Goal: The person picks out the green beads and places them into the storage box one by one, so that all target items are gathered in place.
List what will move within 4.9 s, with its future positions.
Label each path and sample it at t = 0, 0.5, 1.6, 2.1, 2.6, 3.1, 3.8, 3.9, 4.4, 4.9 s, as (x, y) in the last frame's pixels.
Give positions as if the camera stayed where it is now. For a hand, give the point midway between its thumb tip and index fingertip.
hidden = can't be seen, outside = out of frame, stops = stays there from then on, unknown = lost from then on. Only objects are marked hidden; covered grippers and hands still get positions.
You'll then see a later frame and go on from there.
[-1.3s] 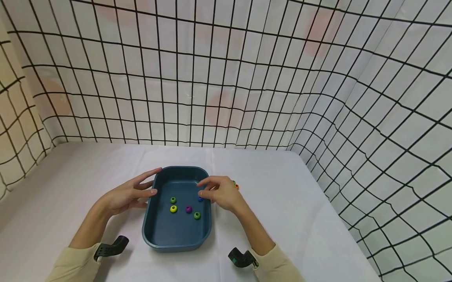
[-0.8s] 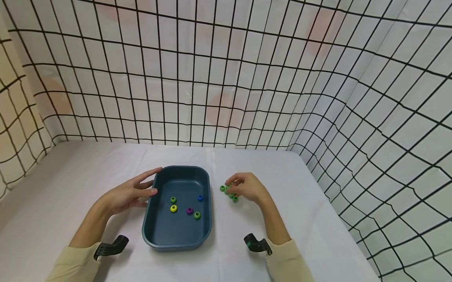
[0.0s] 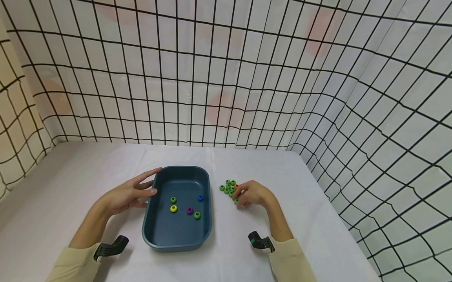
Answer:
green bead: (236, 201) (236, 201) (209, 186) (202, 192) (201, 193) (196, 208) stops
right hand: (239, 202) (238, 202) (210, 188) (203, 195) (202, 195) (206, 191) (231, 179) (234, 178) (242, 183) (243, 190)

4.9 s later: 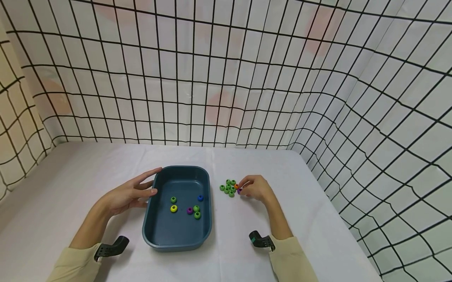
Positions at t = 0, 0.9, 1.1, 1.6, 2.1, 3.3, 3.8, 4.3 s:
purple bead: (239, 191) (240, 191) (240, 191) (237, 185) (224, 183) (204, 192) (199, 202) (187, 183)
right hand: (243, 190) (242, 193) (242, 193) (239, 186) (226, 183) (203, 194) (203, 194) (211, 186)

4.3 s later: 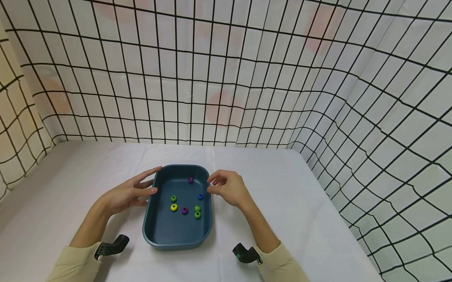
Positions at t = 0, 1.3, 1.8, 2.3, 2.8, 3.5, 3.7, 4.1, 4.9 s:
green bead: (232, 193) (232, 193) (231, 193) (231, 193) (231, 193) (222, 181) (218, 179) (204, 186) (202, 191)
right hand: (211, 186) (235, 188) (234, 192) (233, 194) (233, 195) (224, 182) (219, 180) (206, 187) (203, 191)

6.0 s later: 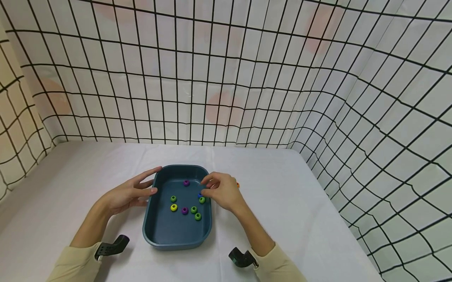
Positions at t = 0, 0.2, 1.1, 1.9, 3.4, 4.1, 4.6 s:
orange bead: (238, 185) (238, 185) (238, 185) (236, 185) (235, 186) (236, 181) (230, 176)
right hand: (206, 187) (217, 179) (237, 177) (240, 186) (240, 187) (240, 182) (234, 177)

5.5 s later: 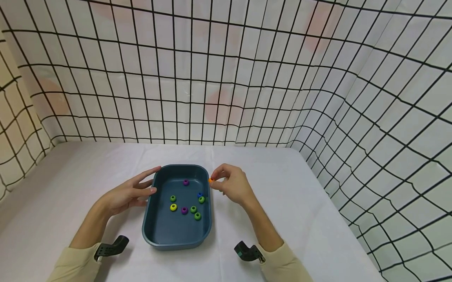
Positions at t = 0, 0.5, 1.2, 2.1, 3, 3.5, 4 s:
orange bead: (210, 181) (200, 189) (198, 194) (200, 208) stops
right hand: (214, 181) (202, 189) (200, 193) (201, 196) (211, 185) (219, 182) (220, 183)

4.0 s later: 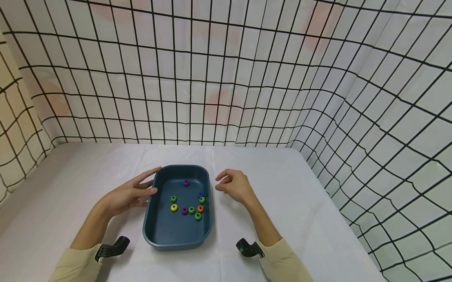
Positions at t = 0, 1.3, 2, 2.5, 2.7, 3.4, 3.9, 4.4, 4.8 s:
green bead: hidden hidden (226, 188) (225, 189) (225, 190) (218, 183) (204, 186) (200, 190) (201, 191)
right hand: (220, 183) (220, 187) (228, 187) (229, 190) (229, 191) (220, 184) (207, 188) (202, 191) (203, 192)

